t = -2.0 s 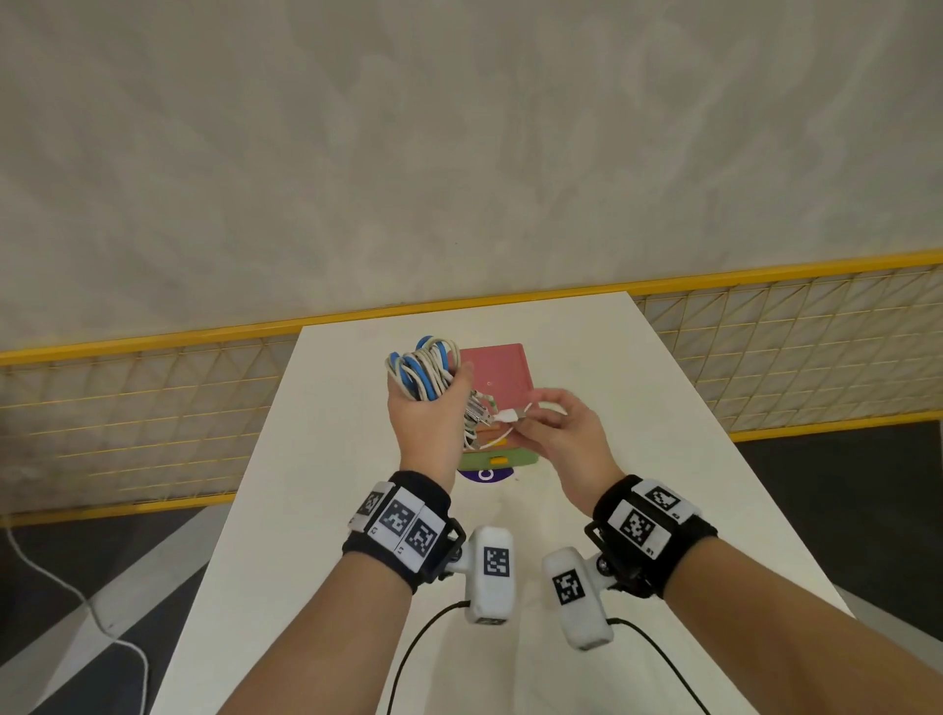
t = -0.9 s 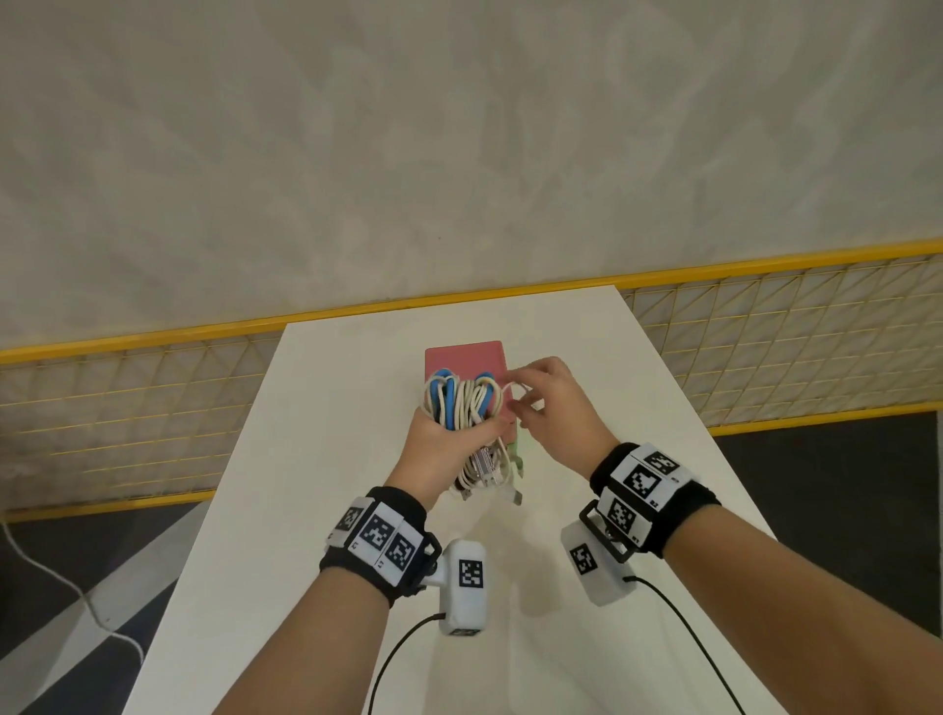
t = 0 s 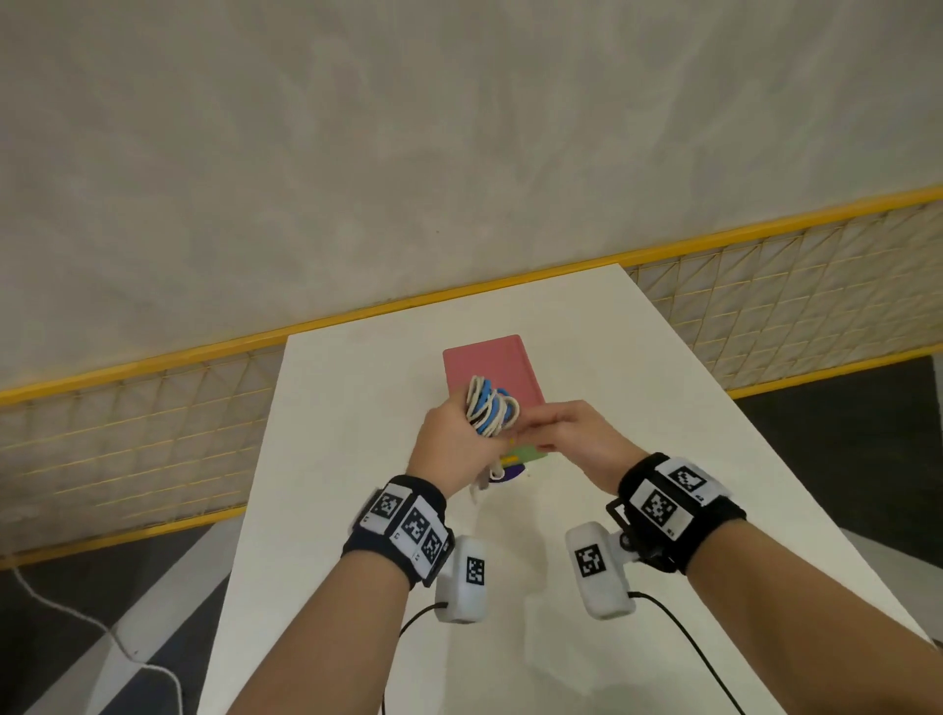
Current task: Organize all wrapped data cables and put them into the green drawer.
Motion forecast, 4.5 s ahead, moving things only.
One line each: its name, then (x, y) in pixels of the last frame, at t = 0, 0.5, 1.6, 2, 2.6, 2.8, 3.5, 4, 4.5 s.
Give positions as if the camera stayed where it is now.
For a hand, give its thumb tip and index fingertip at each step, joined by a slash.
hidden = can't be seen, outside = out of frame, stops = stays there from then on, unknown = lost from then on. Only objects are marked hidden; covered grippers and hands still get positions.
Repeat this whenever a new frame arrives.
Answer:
bundle of white and blue data cables: (489, 414) (479, 449) (480, 451) (520, 475) (518, 473) (515, 458) (520, 461) (518, 465) (510, 486)
green plastic drawer: (520, 454) (518, 453) (517, 486) (525, 502) (513, 484) stops
left hand: (506, 434)/(494, 409) (467, 469)/(465, 396) (465, 475)/(467, 402) (512, 495)/(504, 461) (537, 500)/(521, 496) (528, 473)/(512, 470) (528, 480)/(495, 459) (535, 495)/(496, 453) (503, 499)/(504, 460)
right hand: (529, 440)/(501, 424) (518, 463)/(536, 445) (549, 472)/(556, 442) (560, 502)/(555, 451) (542, 501)/(525, 445) (540, 501)/(522, 445) (543, 501)/(525, 448) (551, 500)/(523, 455) (529, 489)/(519, 462)

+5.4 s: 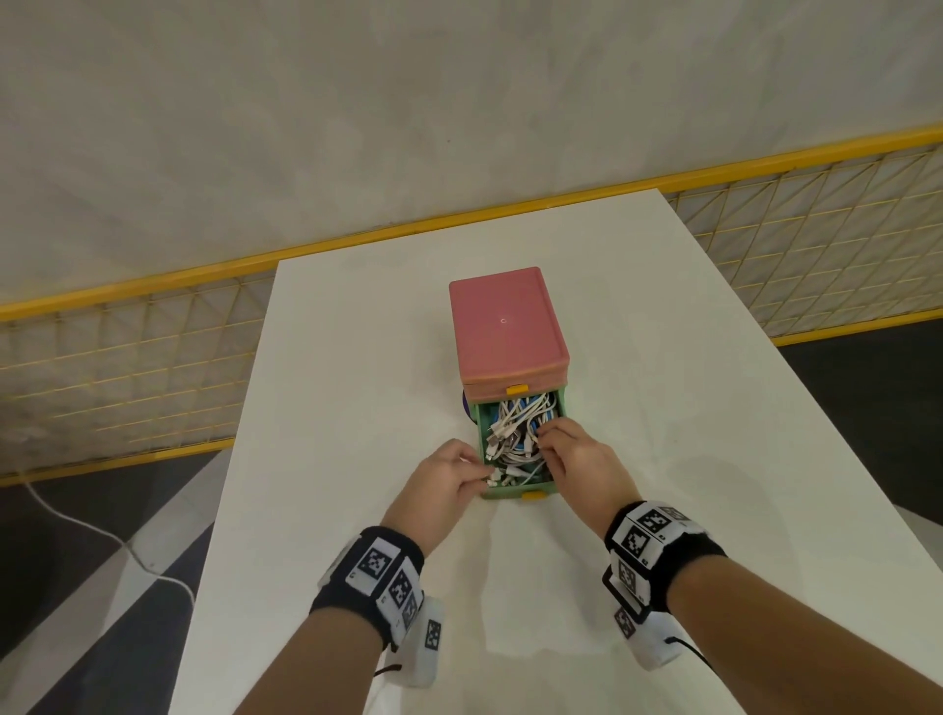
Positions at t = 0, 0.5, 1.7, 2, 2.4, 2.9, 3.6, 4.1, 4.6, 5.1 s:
bundle of white and blue data cables: (519, 436) (520, 438) (517, 426) (518, 426) (519, 427) (518, 418) (512, 411) (523, 401) (523, 401) hidden
green plastic drawer: (523, 451) (523, 451) (523, 451) (523, 451) (523, 451) (523, 451) (520, 409) (524, 402) (525, 400) (511, 397)
left hand: (487, 479)/(495, 465) (493, 466)/(497, 466) (505, 448)/(494, 400) (510, 447)/(499, 404) (492, 443)/(489, 398) (515, 425)/(494, 408) (499, 418)/(500, 430) (480, 380)/(486, 339) (479, 408)/(475, 327) (463, 398)/(475, 330)
right hand: (548, 449)/(541, 449) (544, 470)/(524, 431) (530, 454)/(519, 416) (538, 489)/(532, 433) (518, 467)/(514, 405) (551, 473)/(540, 443) (532, 440)/(525, 419) (522, 428)/(560, 380) (515, 413)/(564, 352) (516, 400)/(570, 339)

